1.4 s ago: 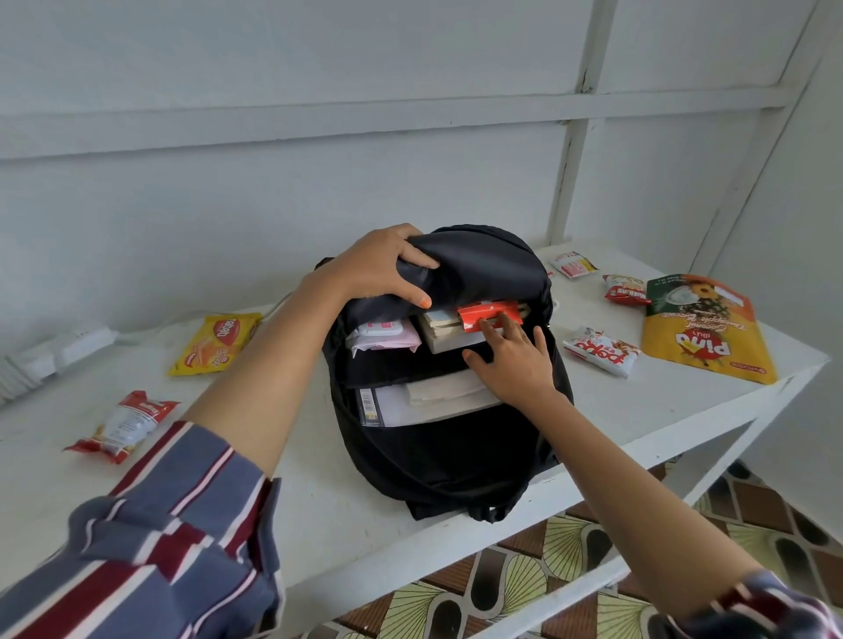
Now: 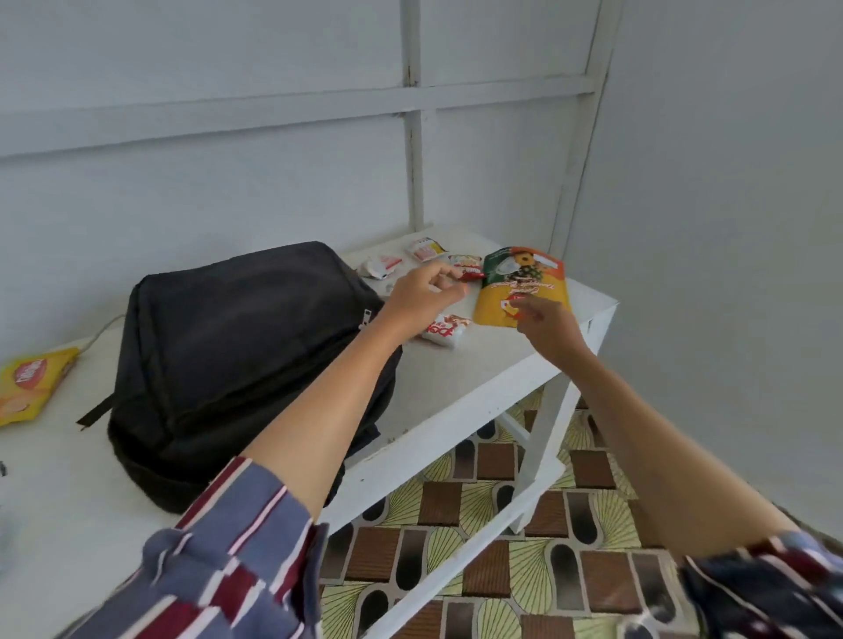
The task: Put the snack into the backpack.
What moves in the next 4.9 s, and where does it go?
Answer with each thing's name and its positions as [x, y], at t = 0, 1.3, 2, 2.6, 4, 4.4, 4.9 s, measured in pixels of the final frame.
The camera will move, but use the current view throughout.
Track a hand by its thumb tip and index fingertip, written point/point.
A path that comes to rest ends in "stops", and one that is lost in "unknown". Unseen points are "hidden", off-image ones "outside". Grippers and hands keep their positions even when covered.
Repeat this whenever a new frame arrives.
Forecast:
black backpack: [250, 362] [250, 362] [250, 362] [232, 377] [258, 379] stops
yellow pineapple biscuit pouch: [522, 287] [557, 293] [455, 338] [340, 351] [329, 325] [335, 325] [322, 312]
left hand: [467, 286]/[465, 279] [534, 310]/[515, 276] [431, 358]/[413, 320] [261, 462]/[255, 398] [221, 426]/[235, 397] [203, 378]/[214, 349] [182, 391]/[203, 388]
right hand: [523, 322]/[509, 303] [573, 302]/[569, 274] [463, 331]/[445, 294] [360, 341]/[338, 301] [356, 315]/[340, 280] [355, 321]/[340, 281] [345, 304]/[334, 269]

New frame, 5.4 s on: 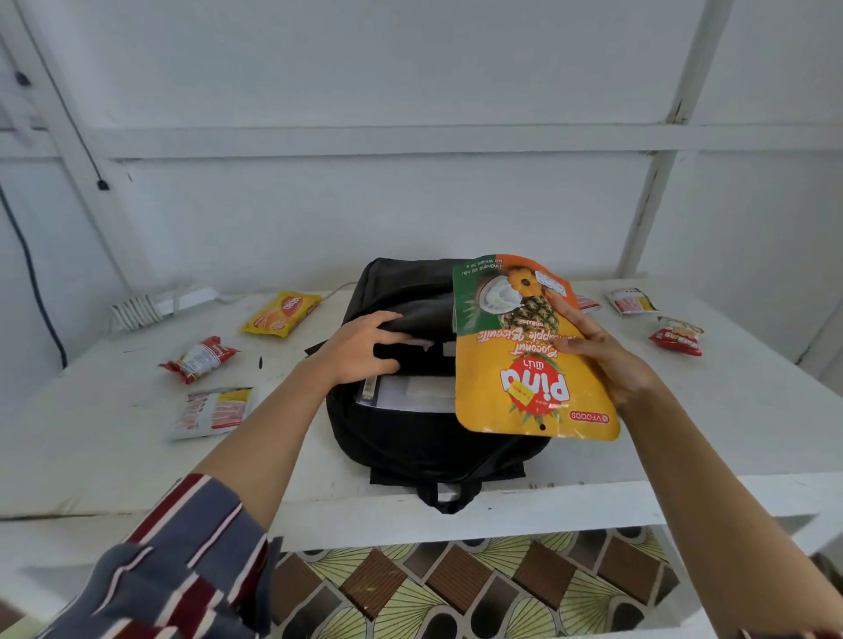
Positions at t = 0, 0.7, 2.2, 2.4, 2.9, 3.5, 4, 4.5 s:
yellow pineapple biscuit pouch: [527, 345] [455, 393] [414, 337] [415, 339] [405, 329] [398, 322] [405, 325] [405, 325]
left hand: [399, 361]/[413, 333] [406, 323]/[407, 281] [408, 304]/[412, 269] [407, 305]/[410, 269] [408, 304]/[410, 271] stops
right hand: [553, 346]/[544, 303] [475, 383]/[458, 342] [427, 313]/[446, 299] [439, 318]/[452, 309] [430, 328]/[438, 303] [403, 354]/[409, 317] [476, 349]/[464, 319] [479, 343]/[471, 334]

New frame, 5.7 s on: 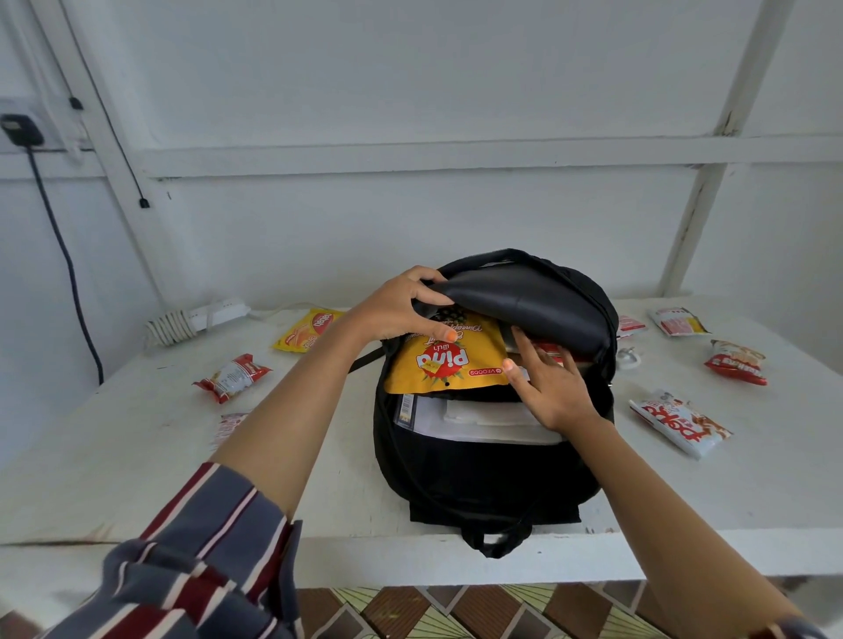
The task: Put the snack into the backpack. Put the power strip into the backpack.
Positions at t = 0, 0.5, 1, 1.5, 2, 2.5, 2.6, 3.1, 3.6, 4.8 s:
black backpack: [494, 402] [494, 401] [491, 401] [493, 400] [492, 405] [489, 399] [487, 398] [496, 352] stops
yellow pineapple biscuit pouch: [448, 350] [448, 350] [445, 354] [439, 354] [425, 355] [432, 386] [432, 386] hidden hidden hidden
left hand: [454, 331]/[454, 302] [456, 333]/[454, 303] [458, 334]/[456, 305] [457, 335]/[456, 305] [454, 342]/[455, 314] [439, 278]/[440, 296] [437, 287]/[438, 290] [392, 324]/[396, 339] [214, 341]/[215, 335] [189, 341]/[180, 306]
right hand: [509, 360]/[517, 325] [498, 357]/[505, 328] [480, 354]/[478, 329] [448, 387]/[455, 333] [426, 388]/[433, 341] [562, 326]/[544, 301] [570, 303]/[559, 281] [457, 334]/[446, 315] [277, 328]/[271, 307] [224, 321]/[221, 298]

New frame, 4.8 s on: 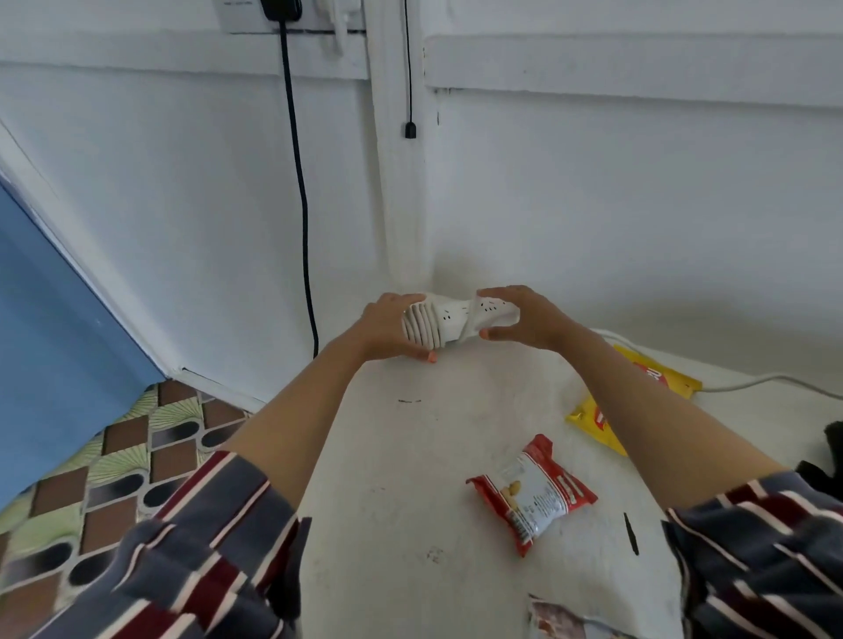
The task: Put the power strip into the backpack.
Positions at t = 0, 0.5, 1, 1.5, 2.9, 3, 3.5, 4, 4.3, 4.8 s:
white power strip with cord: [448, 320] [450, 318] [475, 294] [503, 310] [619, 244] [659, 260] [801, 275] outside outside outside
left hand: [434, 359]/[422, 294] [436, 358]/[435, 299] [468, 342]/[469, 262] [518, 378]/[505, 245] [625, 301]/[602, 186] [661, 313]/[643, 197] outside/[797, 220] outside outside outside
right hand: [481, 336]/[477, 293] [482, 331]/[476, 289] [495, 310]/[486, 255] [519, 332]/[514, 266] [723, 314]/[729, 303] [756, 308]/[766, 287] outside outside outside outside

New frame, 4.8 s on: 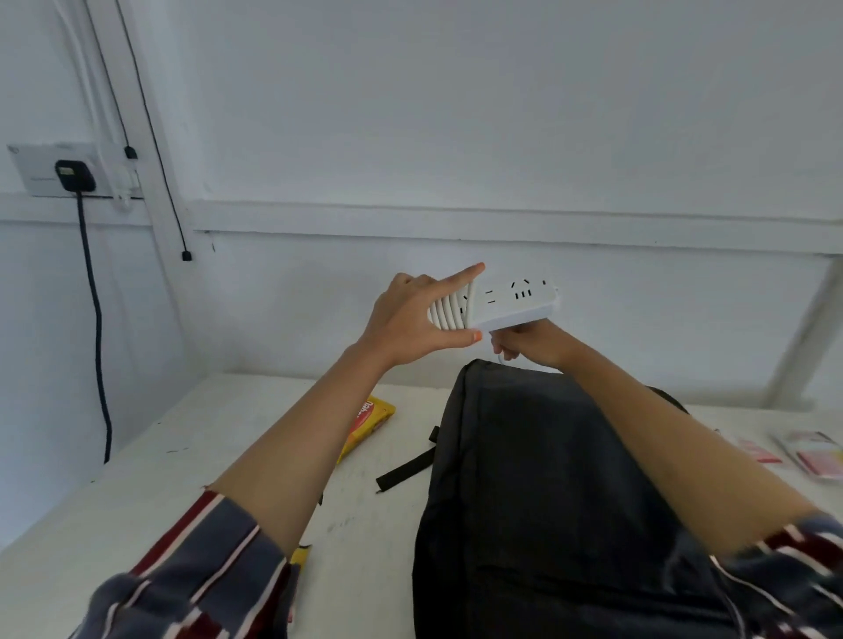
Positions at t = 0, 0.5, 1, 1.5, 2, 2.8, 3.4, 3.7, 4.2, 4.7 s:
white power strip with cord: [472, 306] [487, 279] [555, 311] [576, 325] [560, 298] [604, 320] [578, 294] [585, 273] [609, 312] [616, 325]
left hand: [480, 330]/[477, 259] [507, 300]/[475, 256] [565, 342]/[548, 281] [604, 359]/[569, 300] [571, 324]/[550, 273] [623, 347]/[619, 285] [597, 311]/[574, 259] [610, 288]/[578, 238] [620, 334]/[608, 272] [636, 345]/[610, 295]
right hand: [490, 332]/[485, 339] [527, 354]/[522, 342] [593, 319]/[590, 316] [589, 304]/[615, 318] [637, 319]/[648, 336] [628, 339]/[622, 328] [612, 338]/[591, 329] [622, 327]/[603, 300] [639, 331]/[646, 323] [643, 330]/[673, 349]

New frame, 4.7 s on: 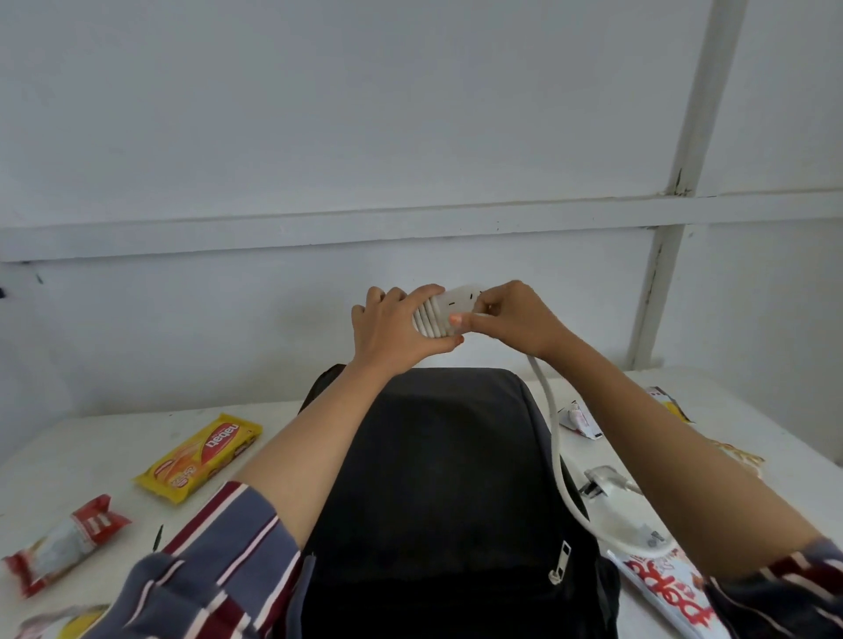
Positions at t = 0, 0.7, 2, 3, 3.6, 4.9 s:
white power strip with cord: [435, 315] [457, 340] [502, 313] [526, 319] [516, 309] [521, 352]
left hand: [459, 331]/[436, 286] [471, 369]/[459, 298] [529, 330]/[499, 281] [542, 348]/[522, 291] [549, 331]/[521, 272] [544, 350]/[526, 321]
right hand: [451, 318]/[480, 332] [503, 308]/[496, 303] [538, 335]/[541, 332] [568, 280]/[559, 270] [532, 362]/[516, 352] [567, 335]/[540, 317]

